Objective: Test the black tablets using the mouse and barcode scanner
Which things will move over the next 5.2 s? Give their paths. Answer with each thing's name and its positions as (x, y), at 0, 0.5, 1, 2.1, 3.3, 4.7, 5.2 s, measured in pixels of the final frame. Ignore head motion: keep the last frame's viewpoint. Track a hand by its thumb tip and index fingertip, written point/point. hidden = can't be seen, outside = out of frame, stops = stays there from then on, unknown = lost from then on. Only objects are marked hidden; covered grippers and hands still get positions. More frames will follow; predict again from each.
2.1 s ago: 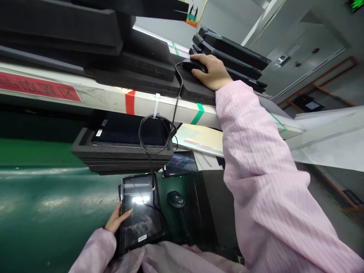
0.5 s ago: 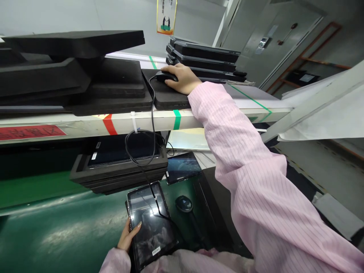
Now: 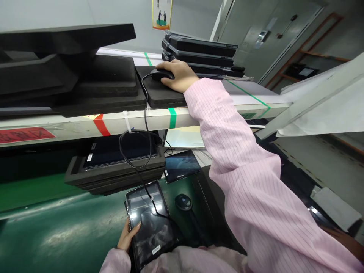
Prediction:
black barcode scanner: (185, 206) (185, 206) (185, 206) (185, 206) hidden (181, 259) hidden
black tablet with white label: (150, 221) (150, 222) (149, 221) (149, 222) (148, 219) (139, 224) (117, 230)
left hand: (140, 220)/(136, 213) (139, 220)/(135, 213) (139, 220)/(136, 214) (140, 220)/(136, 213) (139, 221)/(136, 211) (132, 224)/(128, 216) (107, 232)/(103, 225)

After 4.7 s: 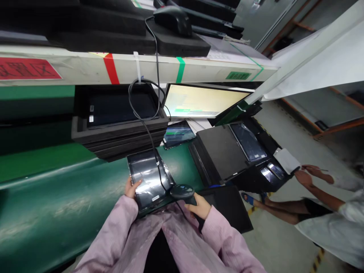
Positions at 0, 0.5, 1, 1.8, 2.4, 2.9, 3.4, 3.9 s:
black barcode scanner: (185, 195) hidden hidden (183, 161) stops
black tablet with white label: (148, 179) (130, 184) (141, 183) (155, 177) stops
left hand: (142, 178)/(136, 175) (121, 185)/(116, 183) (133, 183)/(128, 179) (149, 176)/(144, 172) stops

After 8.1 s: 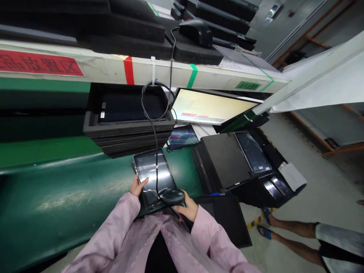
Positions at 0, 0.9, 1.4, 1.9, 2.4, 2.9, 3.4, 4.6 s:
black barcode scanner: (175, 199) (175, 198) (177, 194) (179, 192) (182, 166) stops
right hand: (174, 207)/(177, 191) (174, 207)/(177, 190) (176, 203)/(180, 187) (178, 201)/(181, 185) (184, 175)/(187, 162) (217, 34)/(217, 5) (191, 38)/(187, 19) (194, 36)/(192, 17)

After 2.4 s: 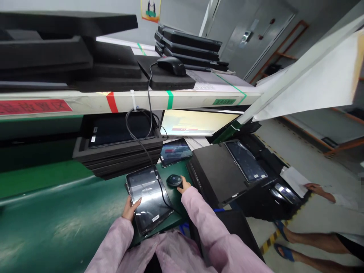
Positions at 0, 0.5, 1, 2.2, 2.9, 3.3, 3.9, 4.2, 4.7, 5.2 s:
black barcode scanner: (176, 182) (177, 182) (177, 182) (177, 182) (177, 182) (177, 182) (176, 183) (174, 184) (175, 205) (171, 217)
right hand: (179, 191)/(181, 177) (183, 69)/(179, 50) (167, 70)/(162, 57) (170, 69)/(166, 55) (169, 69)/(165, 55) (168, 64)/(169, 49) (178, 192)/(179, 182) (175, 191)/(177, 184) (176, 214)/(177, 210) (172, 228)/(172, 221)

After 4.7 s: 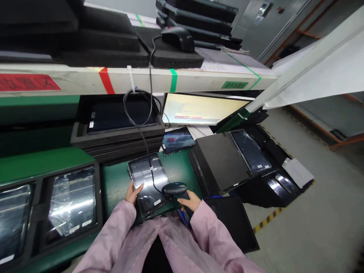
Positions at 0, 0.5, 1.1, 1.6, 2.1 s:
black barcode scanner: (177, 191) (173, 201) (171, 203) (174, 202) (173, 204)
black tablet with white label: (150, 184) (150, 182) (149, 183) (148, 183) (121, 193)
left hand: (144, 183)/(139, 177) (143, 184)/(139, 177) (143, 184)/(139, 177) (142, 185)/(137, 179) (111, 195)/(108, 191)
right hand: (178, 199)/(179, 196) (174, 211)/(174, 205) (173, 213)/(173, 206) (176, 213)/(177, 205) (174, 215)/(174, 207)

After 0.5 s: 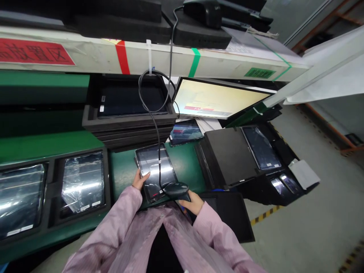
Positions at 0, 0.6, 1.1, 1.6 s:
black tablet with white label: (156, 172) (155, 172) (154, 172) (128, 180)
left hand: (150, 174)/(145, 167) (150, 174)/(146, 166) (148, 174)/(144, 168) (119, 181)/(116, 177)

